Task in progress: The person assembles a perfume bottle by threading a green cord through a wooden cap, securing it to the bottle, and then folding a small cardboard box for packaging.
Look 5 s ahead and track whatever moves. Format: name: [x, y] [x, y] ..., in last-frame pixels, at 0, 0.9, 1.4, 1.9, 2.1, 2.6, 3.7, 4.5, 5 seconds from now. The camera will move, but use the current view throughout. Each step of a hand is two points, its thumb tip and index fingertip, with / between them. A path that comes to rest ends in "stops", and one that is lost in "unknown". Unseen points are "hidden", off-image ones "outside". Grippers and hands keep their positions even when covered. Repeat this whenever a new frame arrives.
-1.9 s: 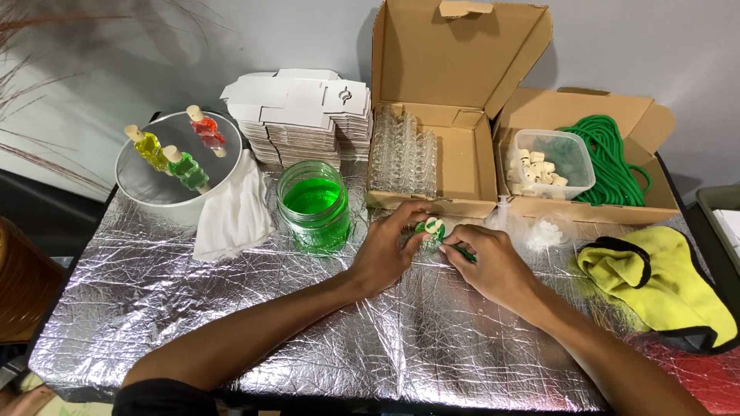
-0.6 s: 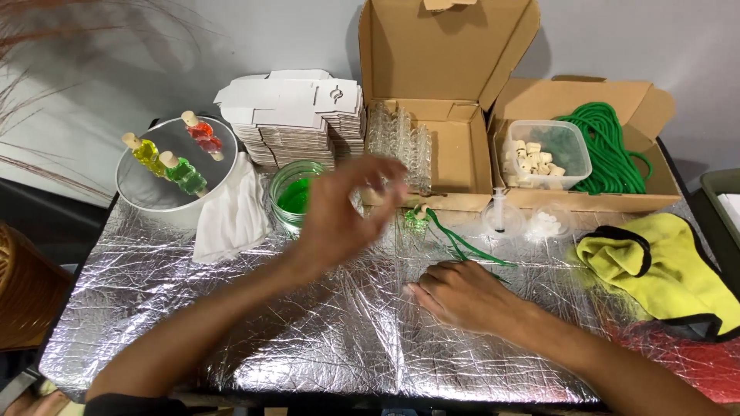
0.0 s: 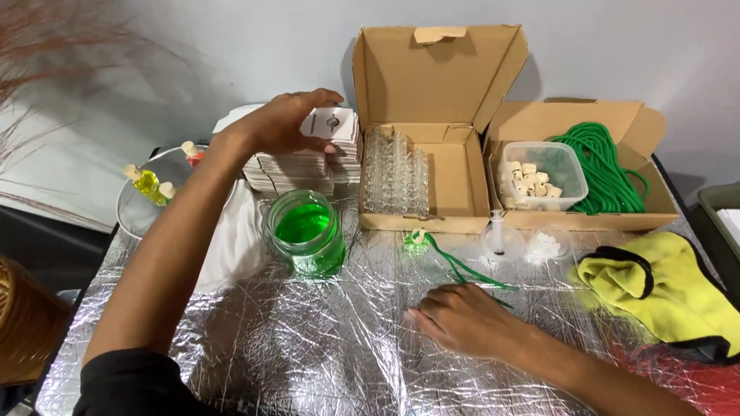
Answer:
small white and brown folding cardboard box: [303, 120] [349, 81] [395, 321] [407, 313] [402, 315] [402, 309] [400, 335] [400, 344] [400, 349]
left hand: [330, 151]/[339, 102] [331, 147]/[361, 27] [378, 254]/[406, 229] [369, 292]/[367, 290] [371, 296]/[365, 296] [375, 286]/[374, 275] [383, 296]/[380, 274] [387, 319]/[387, 289] [390, 324]/[389, 293]
right hand: [415, 316]/[430, 324] [416, 307]/[420, 310] [438, 296]/[448, 309] [434, 297]/[439, 309] [433, 302]/[430, 312] [432, 296]/[420, 261] [431, 290]/[421, 277] [430, 308]/[416, 292] [423, 315]/[412, 294]

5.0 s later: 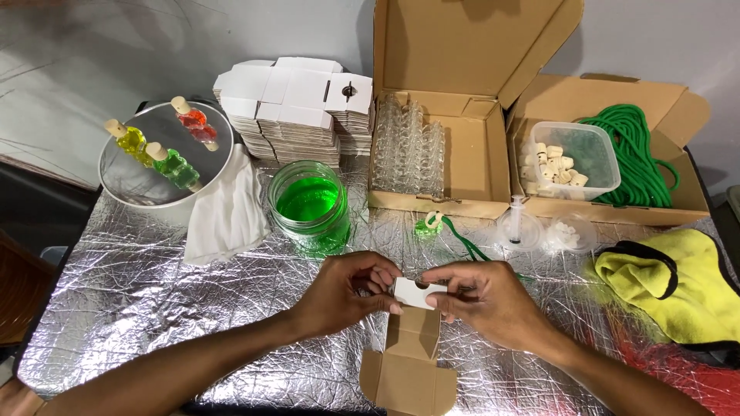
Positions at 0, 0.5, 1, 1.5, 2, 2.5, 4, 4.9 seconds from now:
small white and brown folding cardboard box: [412, 341] [412, 342] [412, 343] [398, 351] [393, 356] [390, 362] [404, 235] [422, 227]
left hand: [401, 313]/[402, 280] [403, 301]/[407, 281] [406, 301]/[410, 276] [400, 308]/[405, 292] [401, 306]/[405, 297] [413, 315]/[411, 296] [410, 315]/[397, 247] [400, 299]/[397, 266]
right hand: [434, 304]/[423, 281] [434, 319]/[426, 280] [430, 308]/[424, 287] [419, 312]/[415, 290] [416, 311]/[409, 289] [418, 319]/[405, 301] [439, 283]/[446, 288] [433, 302]/[446, 237]

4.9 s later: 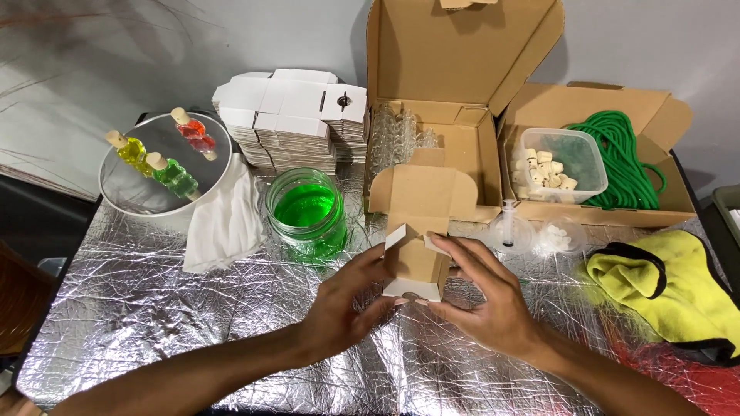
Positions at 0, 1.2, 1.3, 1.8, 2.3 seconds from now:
small white and brown folding cardboard box: [417, 231] [414, 233] [420, 238] [425, 250] [424, 246]
left hand: [397, 302]/[393, 269] [382, 299]/[390, 268] stops
right hand: [429, 304]/[440, 240] [438, 305]/[414, 278] [432, 306]/[410, 277] [446, 318]/[410, 279] [437, 307]/[426, 273]

